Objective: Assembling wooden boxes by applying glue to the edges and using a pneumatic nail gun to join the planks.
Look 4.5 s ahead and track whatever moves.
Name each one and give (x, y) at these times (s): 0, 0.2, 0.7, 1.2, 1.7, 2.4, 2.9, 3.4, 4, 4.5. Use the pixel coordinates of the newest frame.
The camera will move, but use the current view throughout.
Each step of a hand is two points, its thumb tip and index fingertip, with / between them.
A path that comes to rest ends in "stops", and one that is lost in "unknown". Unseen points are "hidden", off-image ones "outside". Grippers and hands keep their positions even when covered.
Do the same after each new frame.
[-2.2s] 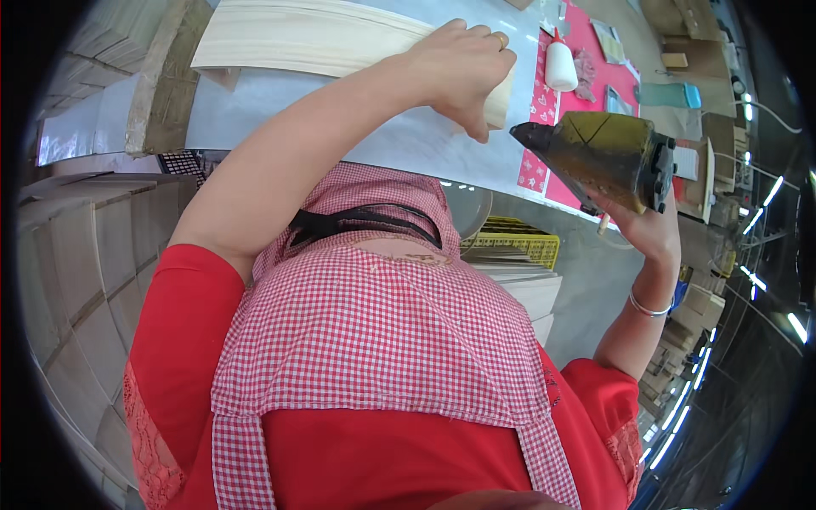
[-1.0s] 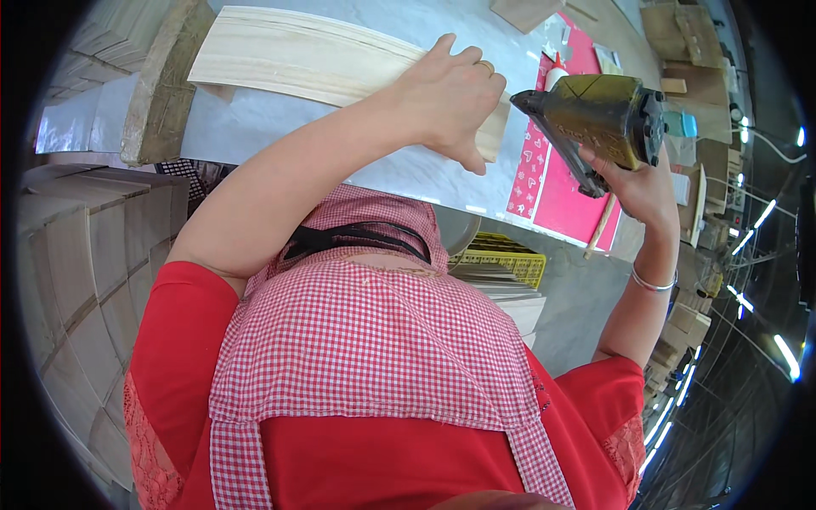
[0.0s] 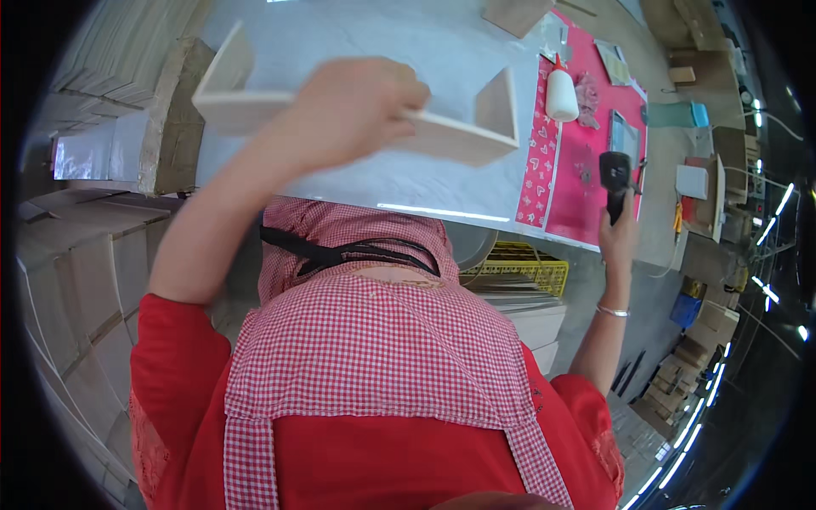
U-shaped wooden box frame: (363, 125) (379, 125) (373, 138) (387, 129) (381, 128) (378, 126) (376, 124) (383, 127) (345, 114) (355, 121)
pneumatic nail gun: (616, 178) (601, 181) (622, 221) stops
white glue bottle with red nozzle: (561, 93) (561, 93) (561, 87) (598, 124) (252, 188) (249, 149) (257, 110) (364, 71) (584, 209) (590, 173)
left hand: (402, 132)/(400, 105) (409, 157)/(412, 146) (410, 166)/(418, 116) (425, 164)/(433, 113) (424, 153)/(426, 110) (430, 157)/(424, 106) (425, 164)/(417, 105) (409, 160)/(410, 107) (354, 141)/(358, 89) unknown
right hand: (606, 204)/(623, 184) (590, 199)/(611, 184) (543, 92)/(571, 92) (610, 128)/(613, 116) (367, 155)/(403, 86) (359, 129)/(392, 62) (357, 100)/(394, 38) (466, 76)/(507, 44) (581, 209)/(603, 175) (574, 167)/(599, 146)

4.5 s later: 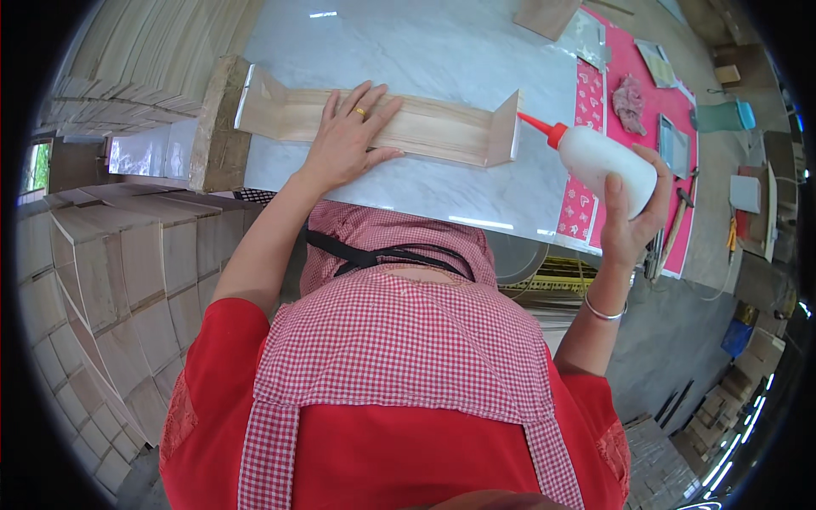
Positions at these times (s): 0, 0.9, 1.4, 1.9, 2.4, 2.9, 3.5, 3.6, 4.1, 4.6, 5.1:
U-shaped wooden box frame: (395, 129) (413, 141) (396, 141) (396, 141) (396, 141) (396, 141) (396, 141) (396, 141) (472, 132) stops
white glue bottle with red nozzle: (603, 167) (618, 114) (607, 96) stops
long pale wooden plank: hidden hidden hidden hidden outside (405, 34) (343, 48) (340, 63) (344, 114) (345, 111) (351, 110)
right hand: (610, 172)/(638, 149) (606, 117)/(626, 124) (615, 103)/(628, 105) (627, 105)/(640, 97) (623, 59)/(586, 46) (572, 87)/(590, 64) (539, 176)/(568, 111) (511, 185)/(535, 112) (452, 175)/(475, 99) (450, 175)/(472, 99) unknown

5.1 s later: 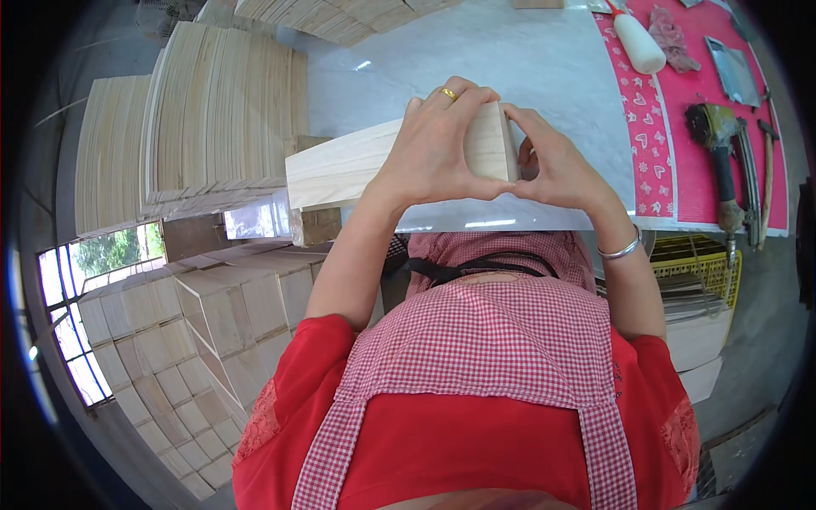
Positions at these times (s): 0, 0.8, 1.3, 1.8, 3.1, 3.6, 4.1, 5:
U-shaped wooden box frame: (511, 142) (507, 142) (508, 137) (508, 136) (509, 141) (512, 142) (377, 205) (375, 198)
pneumatic nail gun: (720, 153) (720, 153) (720, 153) (720, 153) (720, 153) (720, 153) (721, 138) (657, 150)
long pale wooden plank: (398, 157) (402, 158) (400, 155) (398, 154) (398, 156) (399, 157) (402, 158) (405, 141)
left hand: (499, 187)/(492, 101) (499, 182)/(491, 98) (499, 181)/(490, 99) (502, 181)/(490, 96) (502, 183)/(491, 98) (505, 180)/(495, 97) (517, 172)/(502, 93) (524, 167)/(509, 90)

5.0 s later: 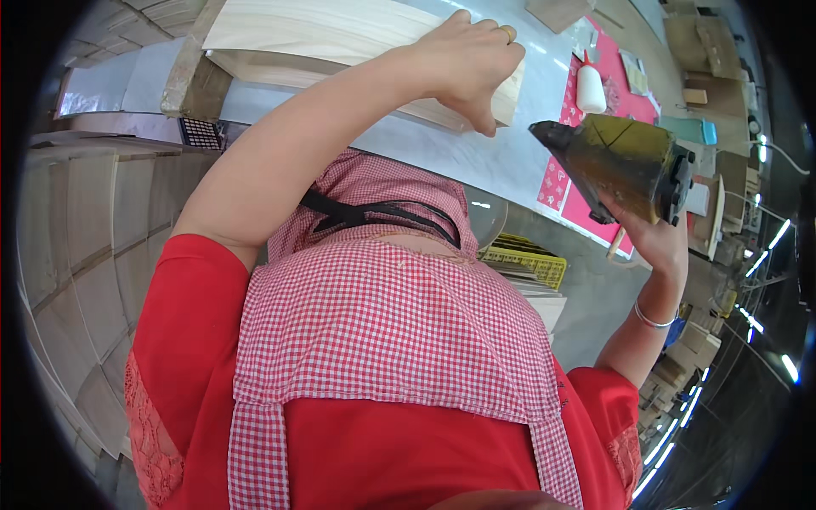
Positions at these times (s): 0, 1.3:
pneumatic nail gun: (621, 166) (609, 87)
right hand: (607, 198)/(617, 167) (596, 123)/(608, 100)

